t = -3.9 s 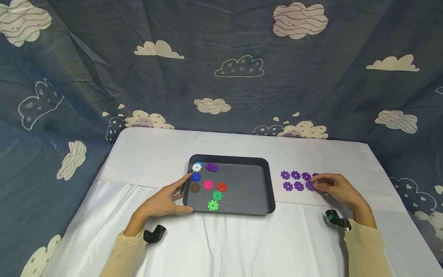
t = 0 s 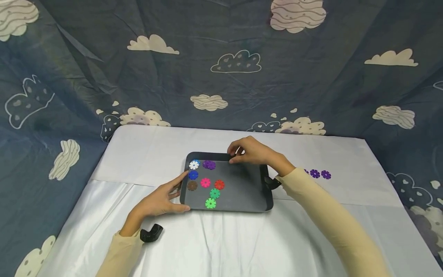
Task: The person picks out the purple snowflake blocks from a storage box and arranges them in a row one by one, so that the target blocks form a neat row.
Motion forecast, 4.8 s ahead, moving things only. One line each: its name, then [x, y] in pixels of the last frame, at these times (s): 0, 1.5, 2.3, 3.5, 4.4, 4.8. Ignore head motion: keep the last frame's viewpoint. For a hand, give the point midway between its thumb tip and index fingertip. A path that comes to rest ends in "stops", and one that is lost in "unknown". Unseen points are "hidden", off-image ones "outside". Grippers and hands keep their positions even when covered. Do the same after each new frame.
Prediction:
purple snowflake block: [211, 165] [211, 166] [222, 169] [269, 162] [311, 165] [319, 176]
right hand: [235, 158] [222, 172] [227, 170] [276, 161] [318, 165] [326, 174]

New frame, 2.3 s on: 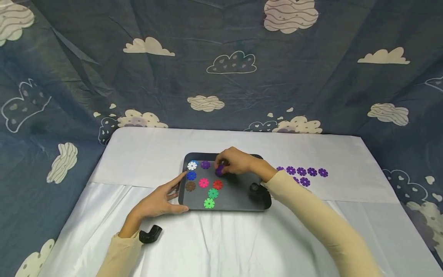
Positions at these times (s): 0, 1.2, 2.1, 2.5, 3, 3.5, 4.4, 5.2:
purple snowflake block: [219, 169] [265, 161] [307, 163] [316, 174] [316, 179] [316, 181] [316, 182] hidden
right hand: [225, 170] [272, 160] [314, 163] [322, 172] [322, 176] [321, 179] [322, 176] [274, 153]

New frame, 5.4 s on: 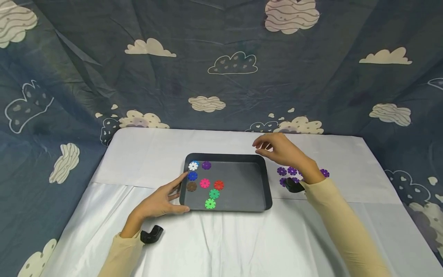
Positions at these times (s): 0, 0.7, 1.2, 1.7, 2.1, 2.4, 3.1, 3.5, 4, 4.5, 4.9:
purple snowflake block: [206, 165] [206, 165] [206, 165] [208, 166] [208, 168] [210, 170] [215, 173] [218, 173] [228, 164] [251, 158] [270, 157]
right hand: [260, 150] [221, 159] [211, 168] [214, 170] [218, 172] [220, 173] [222, 177] [225, 176] [233, 165] [255, 156] [275, 156]

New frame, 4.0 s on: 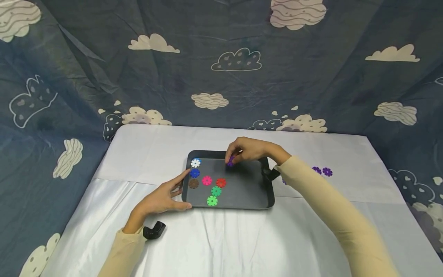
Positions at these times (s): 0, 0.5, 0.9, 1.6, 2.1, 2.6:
purple snowflake block: [230, 162] [254, 156] [273, 155] [317, 169] [333, 181] [331, 181]
right hand: [236, 163] [258, 154] [278, 154] [322, 166] [337, 178] [336, 179]

